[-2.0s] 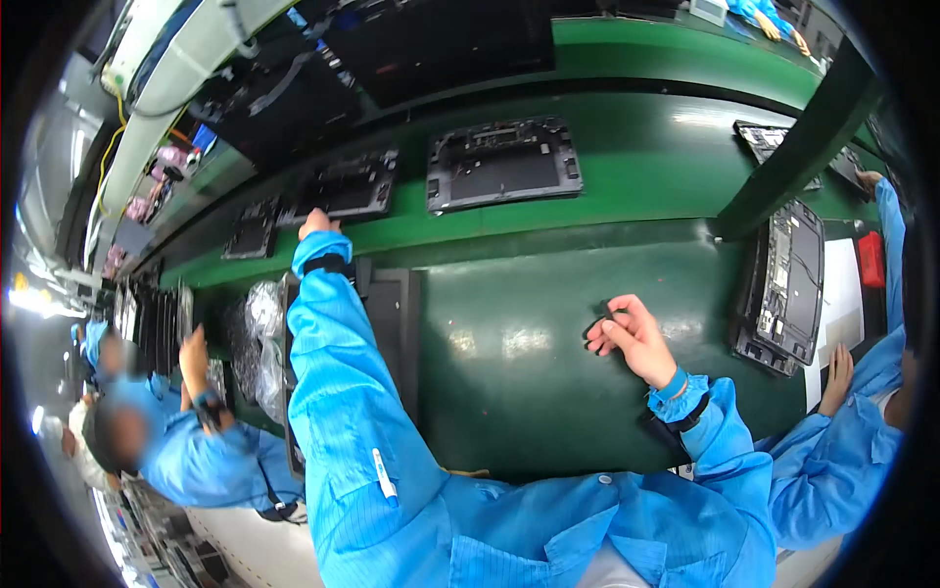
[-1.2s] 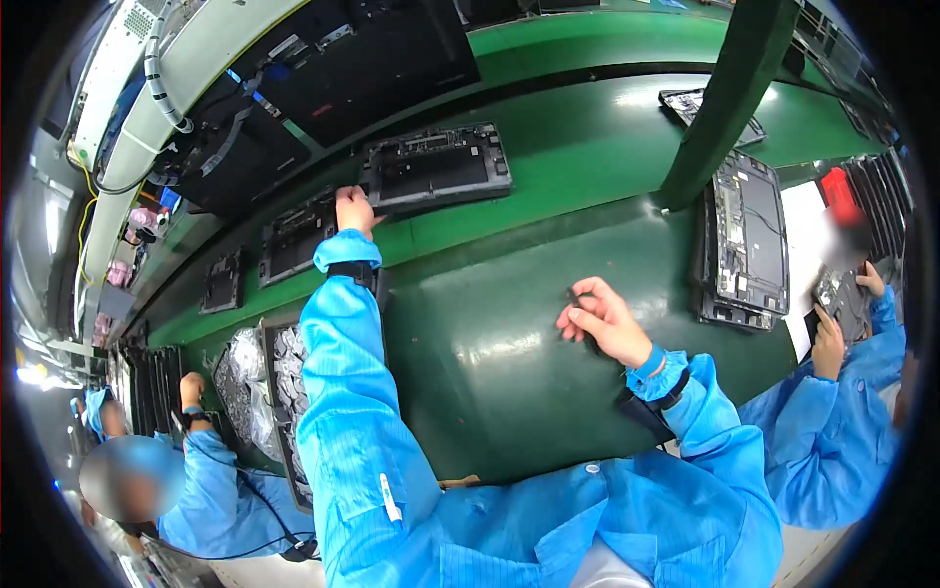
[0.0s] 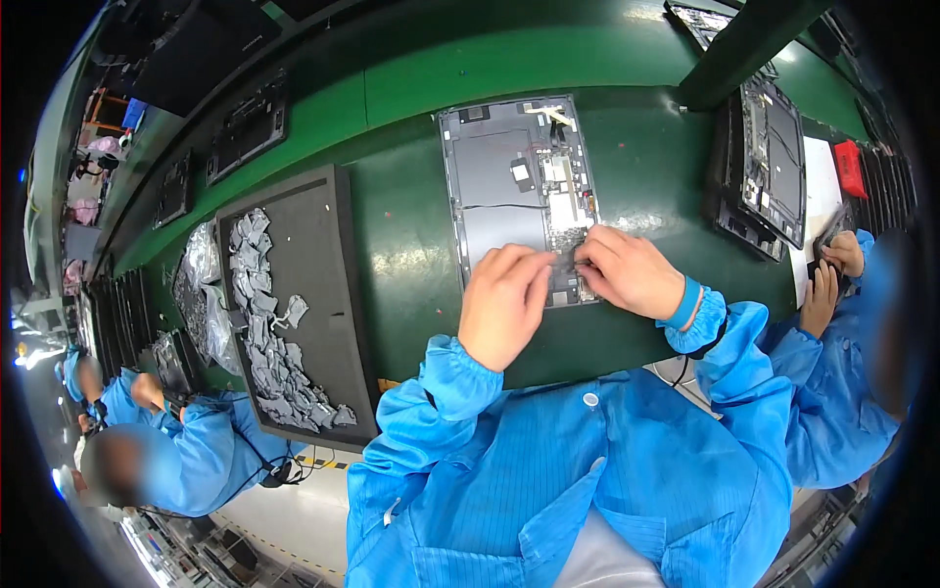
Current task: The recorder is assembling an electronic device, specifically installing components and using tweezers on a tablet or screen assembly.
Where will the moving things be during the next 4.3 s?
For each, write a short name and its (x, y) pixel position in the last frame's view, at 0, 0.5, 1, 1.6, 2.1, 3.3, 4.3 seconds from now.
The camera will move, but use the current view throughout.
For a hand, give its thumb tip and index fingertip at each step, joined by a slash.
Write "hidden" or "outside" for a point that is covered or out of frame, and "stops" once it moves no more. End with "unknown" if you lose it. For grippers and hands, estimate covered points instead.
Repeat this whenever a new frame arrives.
black tweezers: (582, 262) (586, 262) (599, 260) (615, 256) (618, 240) hidden (632, 173)
left hand: (540, 269)/(548, 254) (559, 304)/(569, 277) (554, 297)/(568, 273) (553, 290)/(578, 267) (558, 296)/(572, 267) (558, 294)/(564, 272) (263, 301)/(262, 307)
right hand: (583, 277)/(584, 264) (587, 273)/(584, 258) (591, 273)/(584, 256) (597, 262)/(610, 246) (611, 247)/(619, 231) (588, 272)/(584, 266) (611, 184)/(613, 172)

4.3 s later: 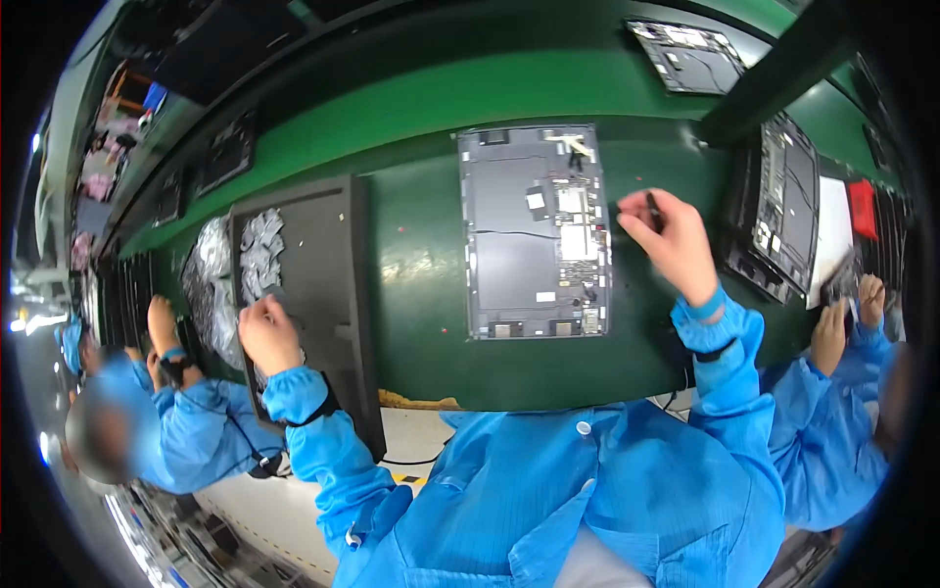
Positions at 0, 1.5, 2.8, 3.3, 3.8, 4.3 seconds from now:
black tweezers: (652, 210) (646, 197) (646, 193) stops
small gray component with foil tab: (266, 306) (571, 159) (571, 170) (582, 189) stops
left hand: (275, 294)/(273, 300) (582, 175)/(579, 145) (573, 185)/(580, 166) (589, 211)/(587, 199) (588, 206)/(586, 196) (582, 202)/(582, 192)
right hand: (630, 219)/(633, 207) (631, 197)/(638, 188) (629, 194)/(637, 184) (634, 188)/(636, 183) stops

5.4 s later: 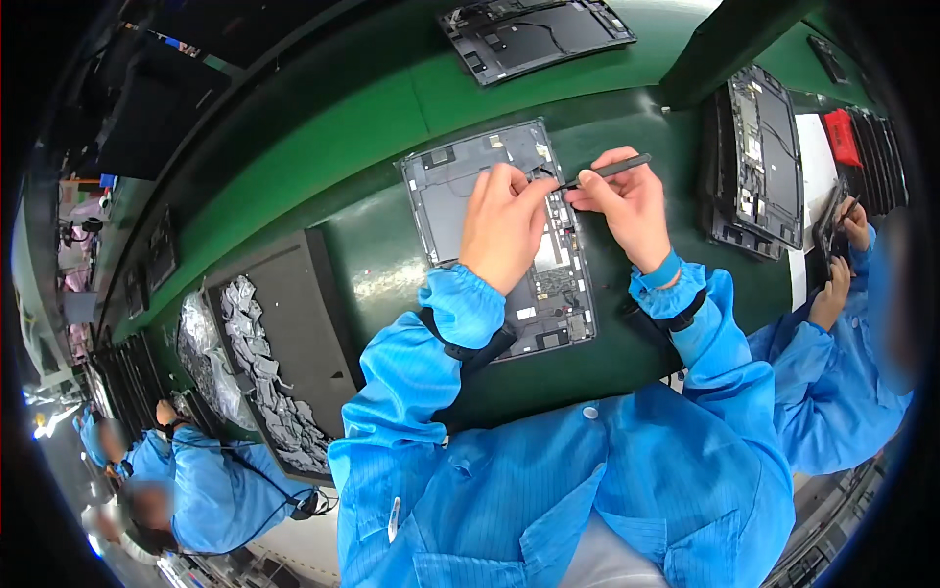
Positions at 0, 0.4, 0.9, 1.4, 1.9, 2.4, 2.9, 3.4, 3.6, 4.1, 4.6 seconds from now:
gray tablet chassis with circuit board: (498, 243) (498, 243) (498, 243) (498, 243) (498, 243) (467, 213) (237, 164) (210, 200) stops
gray tablet chassis with circuit board: (536, 35) (536, 35) (536, 35) (536, 35) (536, 35) (536, 35) (536, 35) (536, 35) (459, 30) (443, 37) (492, 264)
black tweezers: (607, 172) (608, 174) (636, 170) (573, 187) (581, 185) (597, 179) (586, 215) (584, 216) (587, 215) (626, 221) (591, 289)
small gray component with foil tab: (540, 179) (540, 177) (541, 174) (538, 174) (529, 177) (490, 131) hidden hidden hidden hidden hidden
left hand: (540, 203)/(552, 184) (539, 203)/(553, 184) (538, 203)/(553, 184) (538, 203)/(551, 184) (518, 198)/(518, 170) (393, 200)/(390, 191) (231, 156)/(238, 159) (380, 99)/(366, 96) (378, 73)/(361, 80) (349, 50)/(342, 53) (442, 118)/(445, 108)
right hand: (586, 173)/(593, 165) (587, 174)/(595, 165) (611, 178)/(610, 166) (583, 197)/(582, 185) (574, 193)/(572, 176) (570, 184)/(564, 166) (567, 226)/(566, 221) (565, 231)/(564, 225) (567, 228)/(567, 222) (597, 233)/(595, 226) (587, 292)/(578, 277)

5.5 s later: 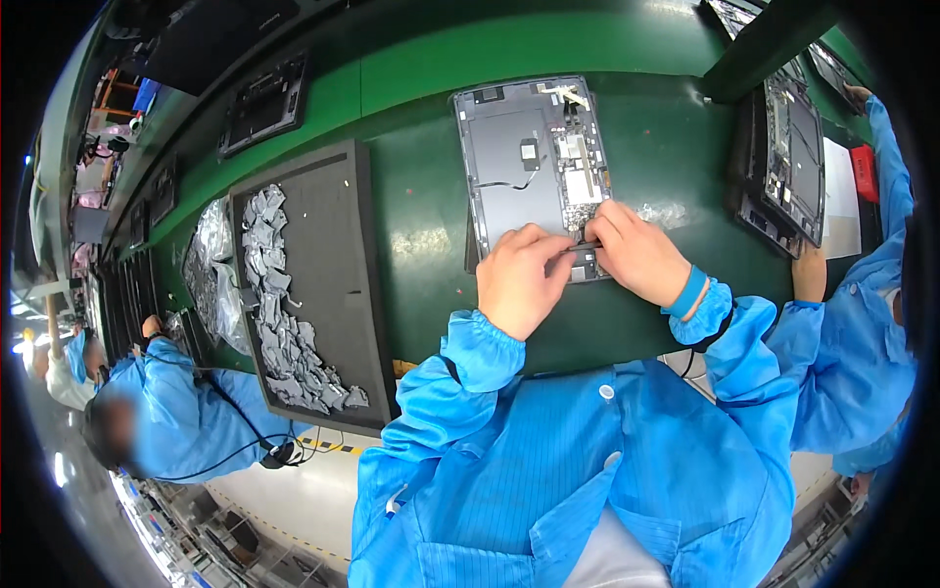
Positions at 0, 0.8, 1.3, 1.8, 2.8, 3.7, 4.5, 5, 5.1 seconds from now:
black tweezers: (585, 245) (611, 248) (602, 248) (606, 247) (610, 258) (613, 250) (627, 240) (621, 233) (610, 236)
left hand: (566, 256)/(565, 242) (568, 273)/(583, 249) (563, 278)/(582, 255) (561, 284)/(581, 254) (563, 284)/(583, 251) (563, 285)/(583, 252) (557, 276)/(592, 242) (546, 272)/(571, 247) (548, 272)/(572, 247)
right hand: (602, 253)/(596, 236) (612, 256)/(600, 239) (602, 252)/(601, 235) (601, 254)/(602, 239) (611, 259)/(603, 243) (612, 247)/(604, 233) (613, 247)/(624, 223) (622, 245)/(619, 233) (619, 246)/(613, 237)

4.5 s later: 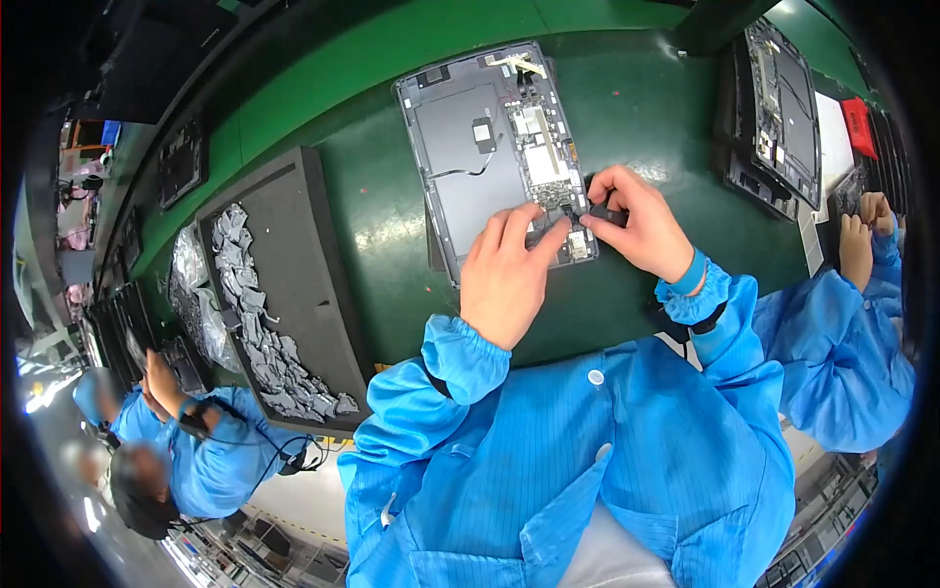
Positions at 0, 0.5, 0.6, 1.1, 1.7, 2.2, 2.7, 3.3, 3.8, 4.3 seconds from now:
black tweezers: (604, 215) (595, 209) (583, 214) (574, 213) (600, 181) (620, 156) (572, 102) (610, 100) stops
small gray component with foil tab: hidden hidden hidden hidden hidden (228, 235) (186, 301) (509, 88) (521, 84) (524, 84)
left hand: (530, 260)/(564, 221) (517, 259)/(540, 230) (518, 258)/(541, 230) (505, 247)/(516, 215) (329, 178)/(325, 170) (241, 237)/(237, 240) (182, 300)/(179, 303) (507, 92)/(496, 66) (517, 85)/(511, 63) (520, 82)/(513, 61)
right hand: (589, 223)/(598, 196) (598, 221)/(593, 210) (594, 223)/(586, 215) (595, 224)/(573, 217) (601, 160)/(608, 161) (603, 155)/(608, 155) (561, 107)/(571, 94) (611, 76)/(603, 102) (592, 102)/(593, 93) (593, 99)/(593, 95)

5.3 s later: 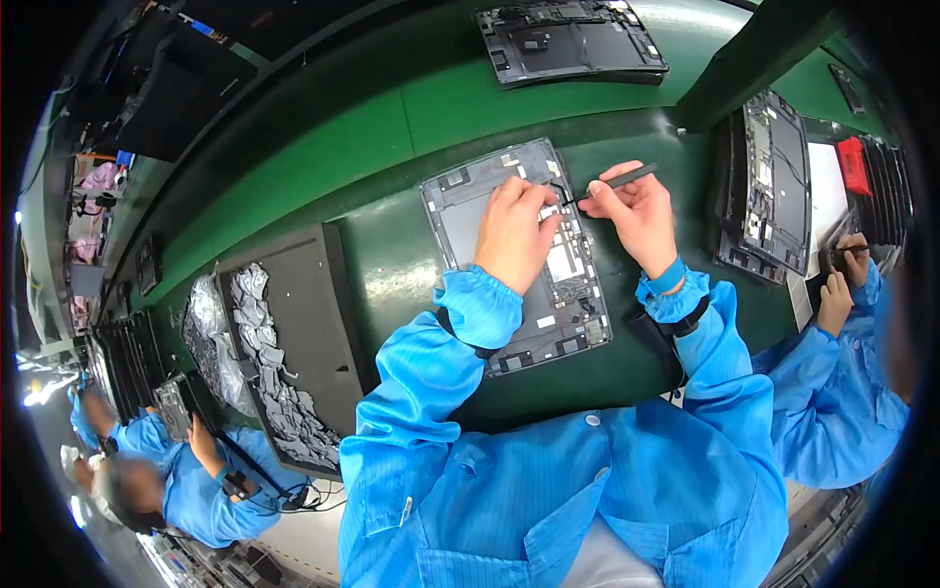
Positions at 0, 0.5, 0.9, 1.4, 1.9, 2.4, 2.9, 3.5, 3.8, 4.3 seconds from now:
gray tablet chassis with circuit board: (517, 257) (517, 257) (517, 257) (517, 257) (517, 257) (517, 257) (517, 257) (517, 257) (509, 245) (347, 125)
black tweezers: (611, 184) (612, 182) (612, 183) (613, 182) (617, 184) (614, 183) (581, 203) (605, 230) (603, 216) (628, 209)
small gray component with foil tab: (545, 191) (546, 189) (544, 188) (545, 189) (545, 187) (548, 186) (550, 186) (542, 183) (535, 169) hidden
left hand: (552, 218)/(548, 199) (553, 216)/(549, 197) (553, 216)/(548, 196) (556, 218)/(556, 194) (555, 218)/(564, 196) (556, 217)/(564, 195) (557, 217)/(563, 194) (461, 252)/(440, 242) (456, 248)/(438, 233) (282, 162)/(279, 155)
right hand: (594, 185)/(601, 176) (595, 182)/(600, 175) (595, 184)/(602, 175) (593, 185)/(601, 175) (597, 183)/(605, 176) (597, 182)/(602, 175) (592, 213)/(589, 202) (592, 246)/(594, 220) (577, 241)/(585, 213) (600, 215)/(597, 220)

